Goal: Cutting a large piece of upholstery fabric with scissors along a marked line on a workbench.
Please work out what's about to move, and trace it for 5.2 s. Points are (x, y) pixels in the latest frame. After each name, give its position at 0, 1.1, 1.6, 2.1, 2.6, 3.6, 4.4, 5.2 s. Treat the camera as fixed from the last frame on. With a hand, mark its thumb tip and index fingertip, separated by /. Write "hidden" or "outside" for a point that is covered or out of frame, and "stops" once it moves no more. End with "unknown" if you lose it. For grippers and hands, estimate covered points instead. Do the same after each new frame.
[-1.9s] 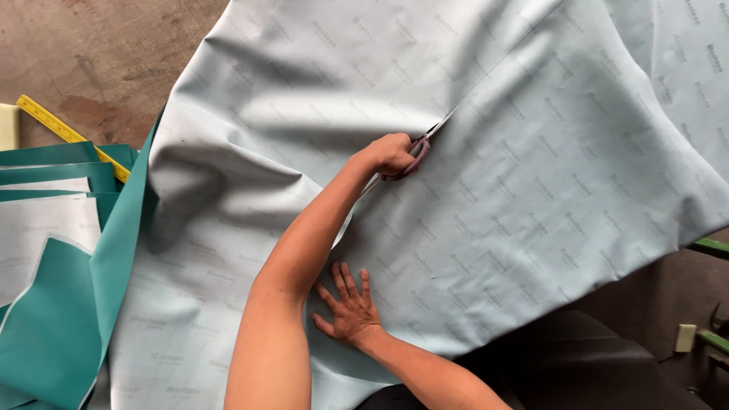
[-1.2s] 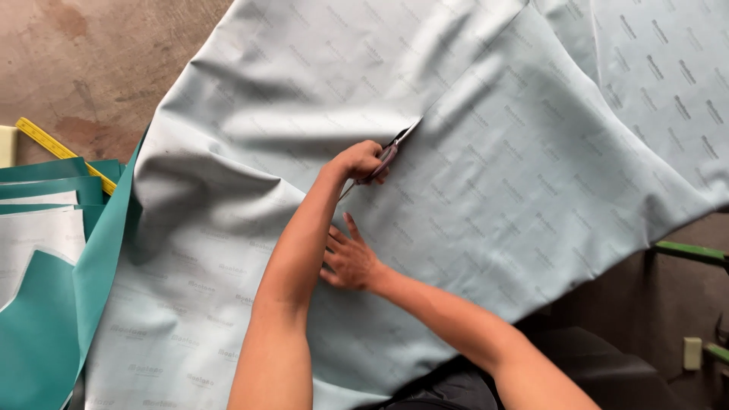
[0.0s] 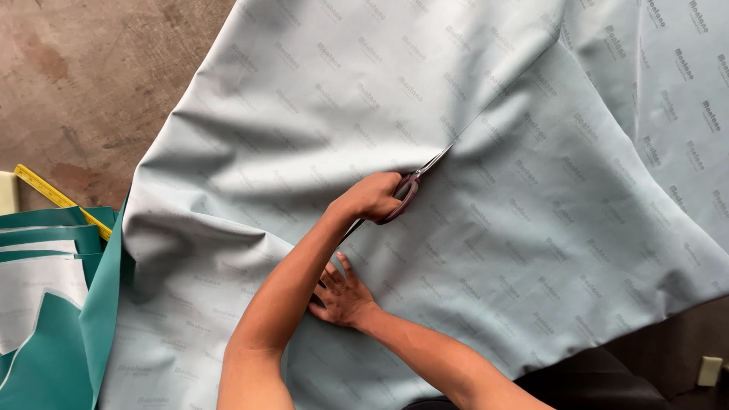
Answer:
scissors with maroon handles: (415, 179) (461, 140) (483, 120) (511, 93) (527, 74) (538, 62) (326, 321) (367, 404)
left hand: (405, 212)/(395, 206) (465, 147)/(431, 154) (487, 131)/(453, 135) (512, 109)/(479, 118) (511, 112)/(499, 120) (528, 95)/(509, 98) (355, 324)/(344, 312) outside
right hand: (306, 304)/(306, 279) (310, 307)/(302, 280) (311, 305)/(309, 283) (309, 309)/(301, 277) (307, 314)/(305, 295) (295, 314)/(290, 294) (305, 295)/(298, 272) (449, 386)/(460, 353)

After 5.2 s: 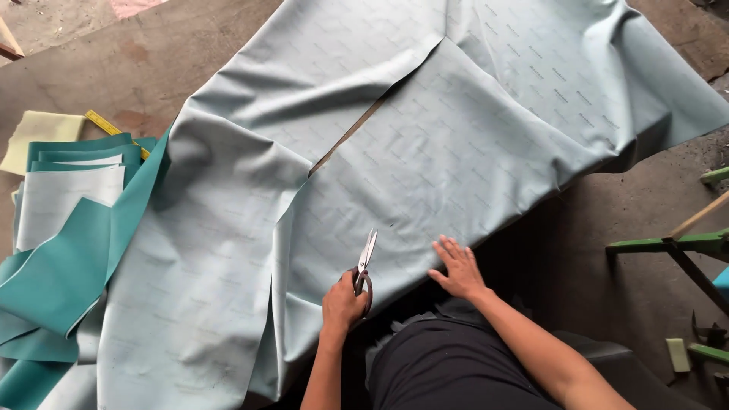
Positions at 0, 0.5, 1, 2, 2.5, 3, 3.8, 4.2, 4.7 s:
scissors with maroon handles: (362, 269) (369, 285) (371, 273) (398, 238) (440, 229) (496, 226) (434, 73) (438, 49) (436, 49)
large pale blue upholstery fabric: (399, 154) (399, 154) (399, 154) (399, 154) (399, 154) (399, 154) (436, 127) stops
left hand: (364, 293)/(355, 286) (374, 310)/(360, 295) (375, 291)/(363, 285) (412, 252)/(397, 255) (460, 238)/(444, 242) (516, 229)/(503, 236) (445, 89)/(433, 92) (442, 63)/(434, 65) (437, 60)/(430, 64)
right hand: (429, 273)/(433, 245) (453, 231)/(471, 211) (545, 186)/(569, 171) outside unknown

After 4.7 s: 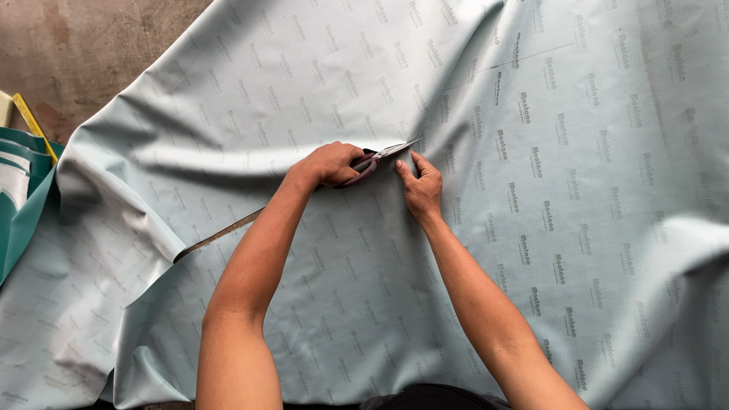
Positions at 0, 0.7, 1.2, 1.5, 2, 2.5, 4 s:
scissors with maroon handles: (377, 156) (380, 175) (421, 190) (424, 192) (422, 183) (415, 172) (332, 364)
large pale blue upholstery fabric: (382, 216) (384, 221) (365, 201) (369, 205) (365, 203) (369, 202) (349, 202)
left hand: (361, 181)/(362, 173) (376, 207)/(379, 205) (443, 201)/(445, 201) (450, 206)/(449, 208) (447, 192)/(444, 200) (439, 186)/(441, 199) (352, 369)/(346, 369)
right hand: (398, 159)/(404, 151) (408, 158)/(407, 149) (443, 143)/(421, 142) (446, 140)/(420, 141) (453, 140)/(421, 137) (451, 141)/(421, 141) (410, 261)/(416, 263)

